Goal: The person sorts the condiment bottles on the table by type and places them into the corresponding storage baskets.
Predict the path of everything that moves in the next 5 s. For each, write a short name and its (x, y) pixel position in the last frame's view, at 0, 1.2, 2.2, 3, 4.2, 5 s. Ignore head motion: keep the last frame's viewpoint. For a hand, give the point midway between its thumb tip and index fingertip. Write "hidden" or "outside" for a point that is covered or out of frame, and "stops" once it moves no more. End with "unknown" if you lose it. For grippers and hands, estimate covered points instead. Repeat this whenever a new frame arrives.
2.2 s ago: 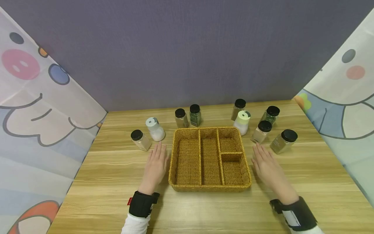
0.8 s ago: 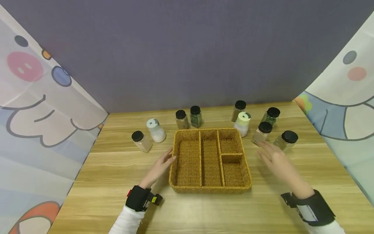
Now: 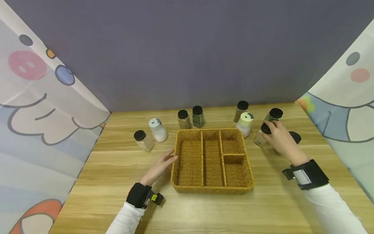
black-lidded jar of beige powder: (262, 135) (262, 134) (260, 128) (249, 127) (234, 133) (232, 135)
right hand: (267, 128) (266, 127) (261, 121) (249, 120) (234, 127) (231, 131)

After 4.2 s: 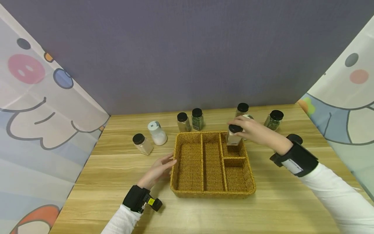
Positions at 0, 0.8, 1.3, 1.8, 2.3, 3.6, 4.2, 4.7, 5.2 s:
black-lidded jar of olive-brown spice: (292, 142) (292, 142) (292, 142) (292, 142) (292, 142) (292, 142) (292, 142) (287, 147) (285, 147)
right hand: (234, 130) (231, 133) (230, 136) (230, 137) (230, 138) (278, 133) (291, 138) (293, 141) (292, 141)

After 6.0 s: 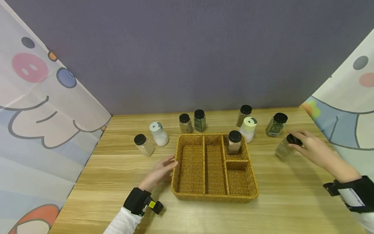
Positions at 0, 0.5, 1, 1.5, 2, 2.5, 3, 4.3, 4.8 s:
black-lidded jar of olive-brown spice: (288, 146) (285, 142) (282, 141) (277, 138) (268, 135) (257, 131) (251, 130) (224, 126) (218, 131)
right hand: (293, 139) (290, 135) (286, 133) (280, 131) (271, 129) (260, 125) (253, 122) (222, 121) (215, 127)

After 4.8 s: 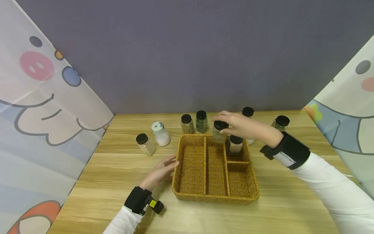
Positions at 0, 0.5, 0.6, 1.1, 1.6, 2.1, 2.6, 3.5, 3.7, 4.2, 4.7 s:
black-lidded jar of olive-brown spice: (220, 131) (217, 136) (217, 137) (216, 140) (215, 143) stops
right hand: (217, 128) (213, 133) (213, 134) (212, 139) (211, 142) (212, 144) (212, 145) (212, 145) (212, 144) (210, 142) (212, 134)

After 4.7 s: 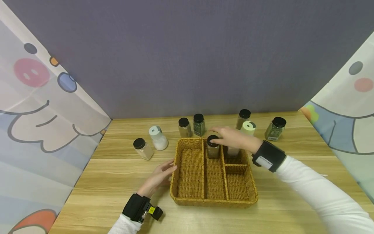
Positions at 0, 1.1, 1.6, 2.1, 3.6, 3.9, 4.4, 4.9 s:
right hand: (209, 137) (240, 124) (252, 119) (261, 118) (276, 122) stops

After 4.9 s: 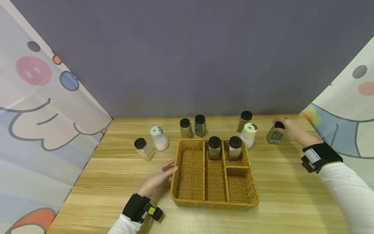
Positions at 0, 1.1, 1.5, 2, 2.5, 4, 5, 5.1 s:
black-lidded jar of green herbs: (276, 133) (276, 138) (274, 139) (272, 141) (268, 147) (250, 165) (244, 173) (243, 173)
right hand: (278, 126) (278, 132) (275, 134) (272, 136) (267, 142) (248, 165) (239, 174) (238, 174)

